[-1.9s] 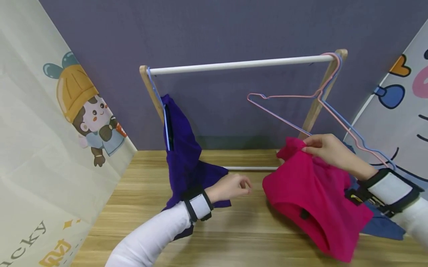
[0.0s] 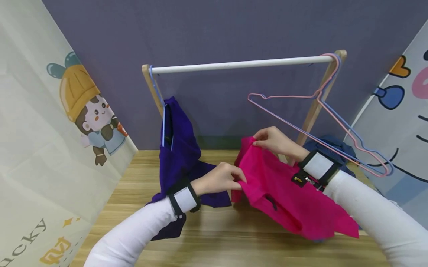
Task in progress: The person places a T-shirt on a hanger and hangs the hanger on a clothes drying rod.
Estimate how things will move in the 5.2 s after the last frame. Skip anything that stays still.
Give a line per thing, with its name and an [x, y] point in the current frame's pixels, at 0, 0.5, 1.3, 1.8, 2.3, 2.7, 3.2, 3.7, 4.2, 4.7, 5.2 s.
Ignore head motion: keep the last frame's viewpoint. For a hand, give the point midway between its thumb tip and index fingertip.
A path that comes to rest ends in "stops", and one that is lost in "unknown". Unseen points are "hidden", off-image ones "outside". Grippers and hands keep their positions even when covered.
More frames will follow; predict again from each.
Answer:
bright pink T-shirt: [288, 193] [280, 194] [274, 188] [265, 185] [258, 182] [253, 171] [249, 166] [250, 171] [259, 197] stops
left hand: [246, 188] [247, 181] [238, 174] [228, 171] [215, 166] [204, 153] [200, 144] [211, 149] [221, 164] [224, 170] [223, 170]
right hand: [256, 143] [260, 155] [293, 204] [308, 210] [315, 184] [311, 158] [307, 147] [309, 154] [335, 122] [343, 117] [338, 115]

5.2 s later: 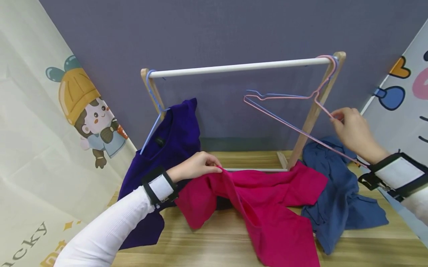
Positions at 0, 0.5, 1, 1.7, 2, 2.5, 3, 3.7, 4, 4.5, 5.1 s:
pink wire hanger: [313, 116] [306, 116] [310, 116] [322, 143] [322, 152] [313, 162] [304, 164] [287, 160] [277, 154] [258, 154] [244, 151]
left hand: [223, 172] [222, 171] [222, 167] [219, 160] [218, 158] [219, 159] [219, 164] [223, 163] [223, 161] [226, 158] [234, 153]
right hand: [338, 117] [331, 110] [335, 110] [352, 135] [353, 145] [339, 157] [331, 160] [311, 157] [300, 153] [280, 152] [266, 153]

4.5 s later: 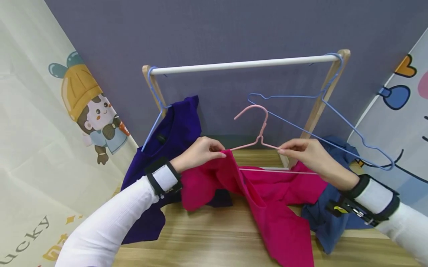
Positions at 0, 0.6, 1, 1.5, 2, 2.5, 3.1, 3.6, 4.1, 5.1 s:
bright pink T-shirt: [257, 194] [256, 193] [256, 192] [256, 191] [254, 189] [255, 189] [252, 182] [251, 176] [254, 176] [255, 181]
pink wire hanger: [259, 152] [245, 150] [244, 149] [242, 147] [239, 147] [235, 145] [227, 144] [220, 143] [221, 145] [240, 145]
left hand: [227, 156] [235, 151] [237, 150] [237, 147] [234, 147] [230, 147] [222, 149] [216, 147] [218, 151] [235, 147]
right hand: [282, 151] [267, 152] [265, 153] [267, 153] [264, 189] [268, 205] [296, 187] [310, 178] [313, 167] [282, 153]

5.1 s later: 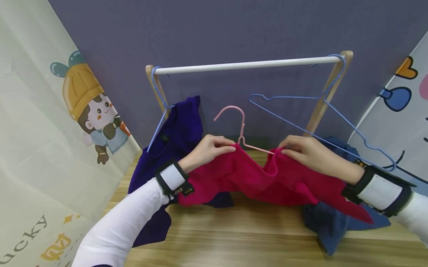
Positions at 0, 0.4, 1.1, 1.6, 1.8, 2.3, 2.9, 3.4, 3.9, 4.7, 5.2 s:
bright pink T-shirt: [257, 182] [261, 182] [261, 188] [261, 197] [260, 195] [256, 194] [248, 187] [234, 180] [233, 183] [231, 184] [235, 179]
pink wire hanger: [242, 145] [245, 145] [249, 152] [256, 155] [252, 151] [236, 140] [226, 107] [210, 89] [208, 98] [206, 107] [209, 107]
left hand: [237, 148] [240, 146] [242, 154] [237, 151] [234, 145] [216, 130] [204, 140] [198, 144] [195, 146] [194, 148] [196, 142]
right hand: [284, 153] [283, 153] [283, 182] [288, 203] [284, 202] [259, 192] [240, 161] [217, 133] [213, 142] [210, 149] [225, 152]

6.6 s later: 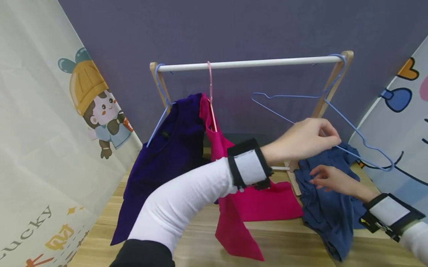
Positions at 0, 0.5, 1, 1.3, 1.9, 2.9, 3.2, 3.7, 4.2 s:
slate blue T-shirt: [331, 199] [331, 199] [340, 189] [339, 190] [342, 190] [333, 185] [327, 184] [320, 187] [313, 192]
left hand: [342, 141] [359, 181] [333, 202] [310, 203] [280, 196] [261, 190] [259, 189] [256, 186] [258, 178]

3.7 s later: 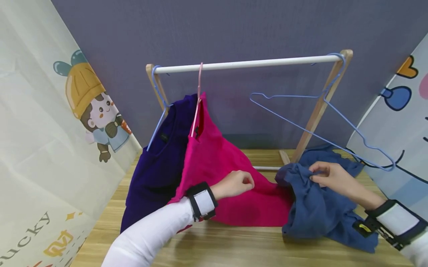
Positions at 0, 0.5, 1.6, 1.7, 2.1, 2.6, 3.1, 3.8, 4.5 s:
slate blue T-shirt: [320, 200] [313, 202] [293, 189] [292, 189] [293, 193] [289, 198] [286, 202] [283, 208] [283, 205]
left hand: [256, 188] [257, 179] [255, 150] [257, 149] [264, 155] [263, 161] [259, 158] [256, 156] [246, 152]
right hand: [313, 176] [306, 163] [288, 136] [284, 139] [275, 147] [266, 158] [268, 161] [264, 191] [279, 194]

